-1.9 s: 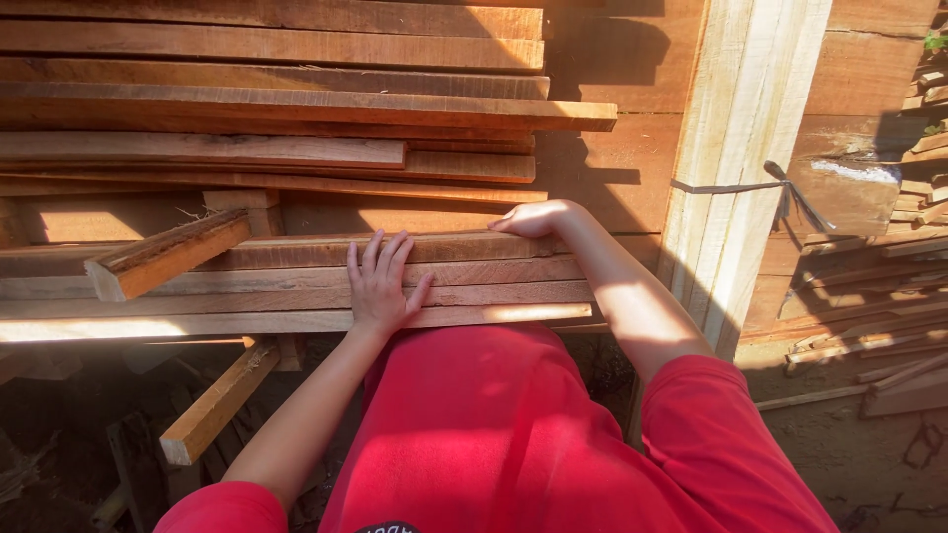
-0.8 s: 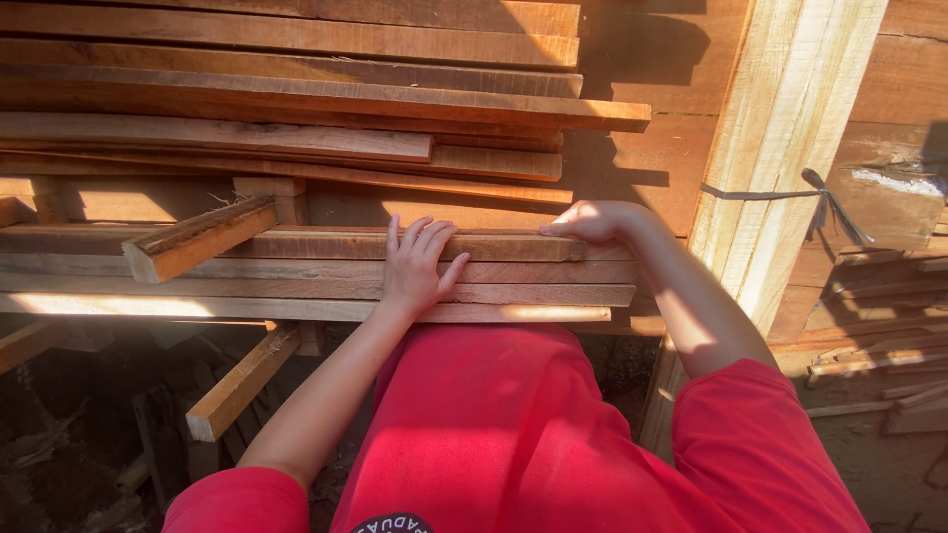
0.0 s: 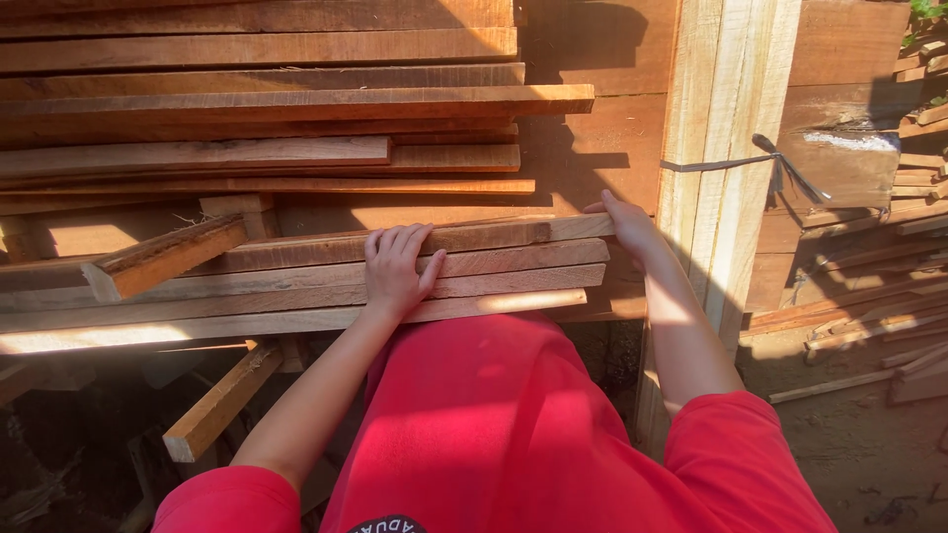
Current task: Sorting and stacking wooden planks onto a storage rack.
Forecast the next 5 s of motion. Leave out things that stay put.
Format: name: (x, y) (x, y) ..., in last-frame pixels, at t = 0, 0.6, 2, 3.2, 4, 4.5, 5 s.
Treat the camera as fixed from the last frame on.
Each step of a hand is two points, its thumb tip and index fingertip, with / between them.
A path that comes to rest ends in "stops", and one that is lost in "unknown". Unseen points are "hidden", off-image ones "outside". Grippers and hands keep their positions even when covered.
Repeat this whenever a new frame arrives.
dark brown rough wooden plank: (289, 253) (289, 256) (286, 258) (269, 270) (276, 268) (283, 264) (288, 261)
left hand: (445, 252)/(433, 225) (454, 243)/(443, 231) (460, 245)/(451, 227) (459, 246)/(450, 230) (458, 245)/(449, 230) stops
right hand: (603, 190)/(583, 209) (564, 201)/(564, 213) (577, 226)/(580, 221) (562, 248)/(588, 235) (564, 218)/(567, 227) (545, 216)/(554, 213) (573, 206)/(563, 212)

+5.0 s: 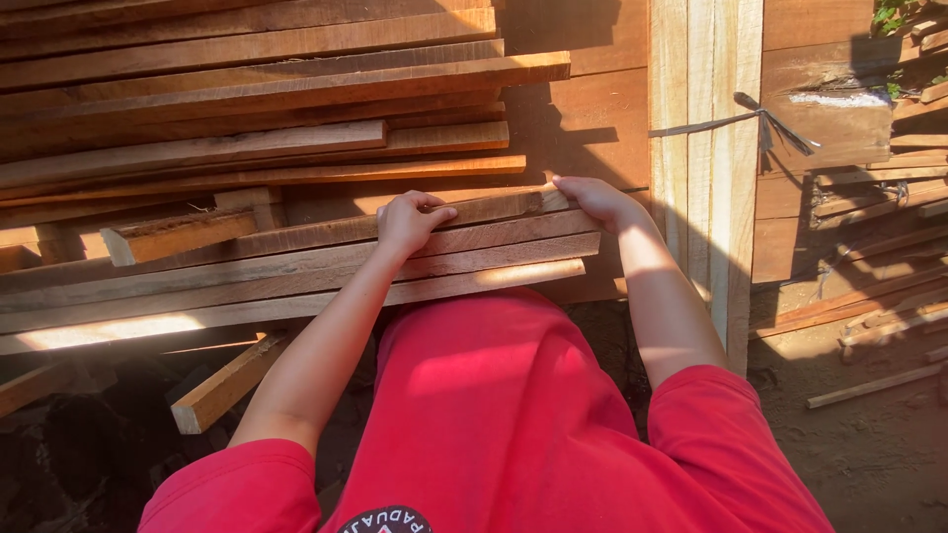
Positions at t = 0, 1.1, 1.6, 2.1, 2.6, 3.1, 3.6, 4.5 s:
left hand: (453, 217)/(444, 211) (505, 212)/(499, 200) (492, 213)/(460, 201) (490, 219)/(462, 207) (486, 216)/(466, 201) (455, 250)/(440, 214) (452, 260)/(437, 222) (446, 265)/(426, 227)
right hand: (555, 179)/(548, 190) (550, 171)/(547, 195) (532, 179)/(545, 194) (538, 199)/(540, 198) (538, 200)/(543, 200) (604, 201)/(572, 212) (599, 212)/(599, 222) (589, 219)/(594, 223)

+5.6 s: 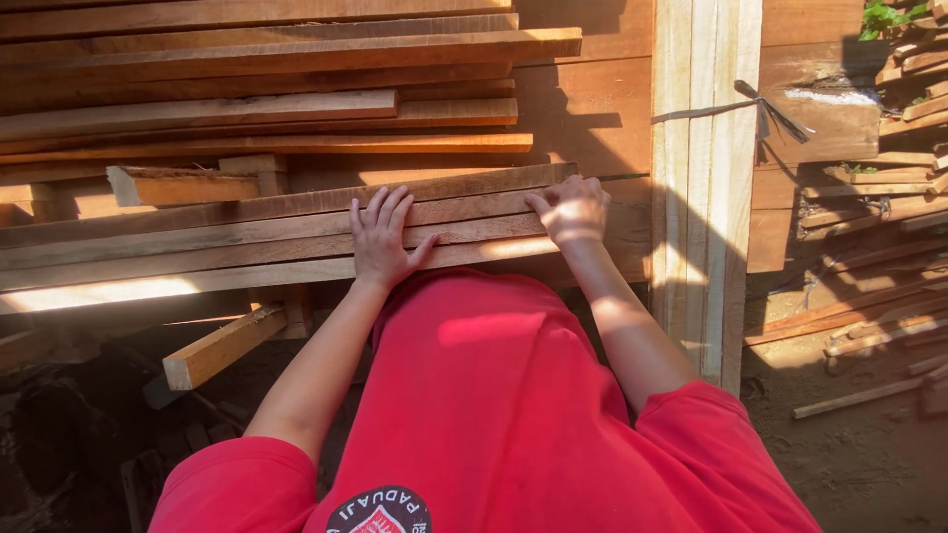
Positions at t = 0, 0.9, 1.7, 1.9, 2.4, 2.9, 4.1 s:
light tan wooden plank: (289, 228) (281, 229) (268, 234) (262, 235) (264, 235) (266, 240) (258, 239)
left hand: (439, 236)/(414, 198) (435, 236)/(412, 198) (431, 228)/(412, 202) (431, 224)/(411, 200) stops
right hand: (531, 199)/(543, 201) (586, 191)/(587, 192) (576, 189)/(567, 192) (580, 188)/(567, 189) (557, 206)/(549, 198) (560, 200)/(548, 192) (546, 202)/(535, 199)

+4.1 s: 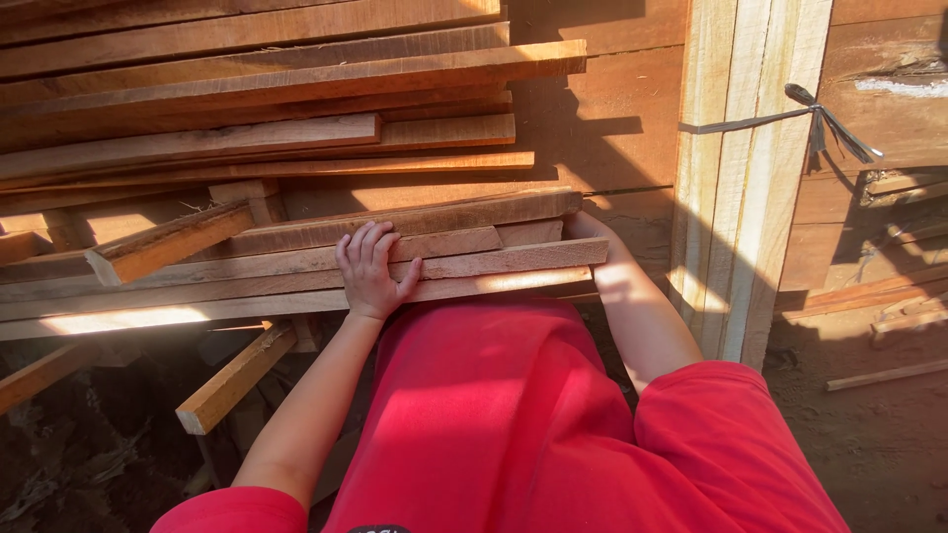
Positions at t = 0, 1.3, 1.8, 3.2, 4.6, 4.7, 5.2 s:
light tan wooden plank: (259, 265) (269, 270) (253, 269) (271, 270) (287, 267) (289, 265) (280, 266)
left hand: (420, 257)/(400, 234) (423, 263)/(407, 238) (426, 267)/(408, 240) (457, 266)/(443, 241) (491, 260)/(475, 240) (494, 259)/(478, 239) (405, 245)/(365, 210)
right hand: (556, 226)/(545, 219) (564, 243)/(563, 232) (571, 233)/(569, 227) (573, 226)/(575, 232) (568, 230)/(569, 231) (574, 228)/(572, 228) (543, 183)/(560, 179)

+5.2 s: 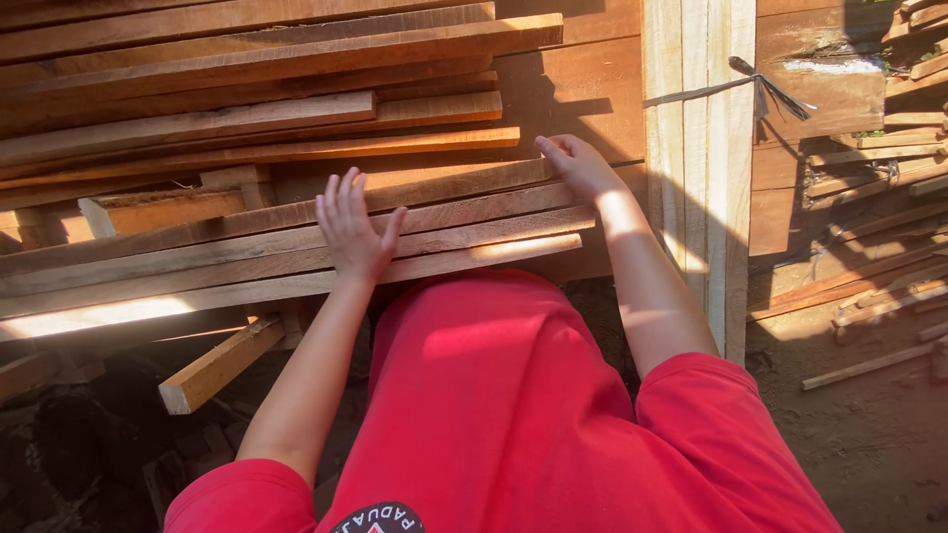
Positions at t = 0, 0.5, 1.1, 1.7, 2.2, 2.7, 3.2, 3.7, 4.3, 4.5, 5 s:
pinkish brown wooden plank: (298, 262) (298, 262) (289, 261) (292, 265) (275, 263) (256, 257) (254, 265) (254, 270) (273, 267) (286, 264) (271, 264)
left hand: (410, 209)/(369, 177) (362, 206)/(331, 190) (359, 203)/(334, 188) (372, 214)/(338, 187) (374, 214)/(340, 186) (369, 209)/(338, 185) (370, 212)/(339, 189) (369, 211)/(341, 189) (366, 213)/(339, 193) (371, 211)/(344, 187) (376, 210)/(344, 185)
right hand: (536, 145)/(547, 149) (579, 138)/(577, 153) (572, 203)/(580, 208) (579, 217)/(599, 219) (554, 232)/(550, 224) (584, 203)/(579, 191) (555, 208)/(548, 208) (549, 213)/(540, 205) (615, 202)/(613, 200) (549, 228)/(555, 221) (535, 230)/(533, 221)

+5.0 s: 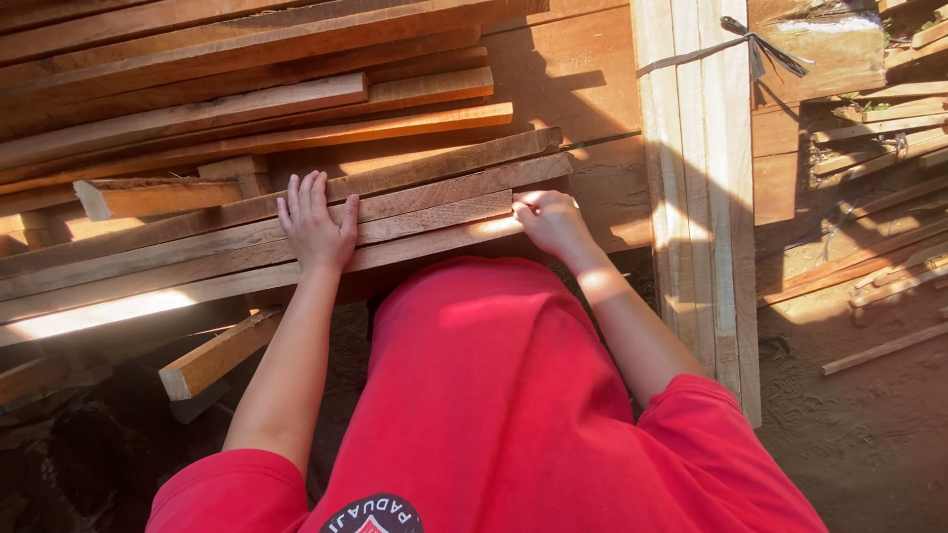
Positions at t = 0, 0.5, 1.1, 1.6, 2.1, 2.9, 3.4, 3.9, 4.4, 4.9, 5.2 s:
pinkish brown wooden plank: (258, 256) (254, 258) (260, 260) (263, 261) (256, 260) (258, 252) (252, 256) (271, 252) stops
right hand: (520, 205)/(518, 198) (525, 194)/(531, 198) (522, 197)/(534, 201) (556, 187)/(563, 187) (562, 188)/(568, 186) (544, 190)/(569, 174) (475, 216)/(471, 189) (508, 210)/(511, 182) (523, 206)/(526, 179) (562, 112)/(550, 135) (578, 113)/(555, 138)

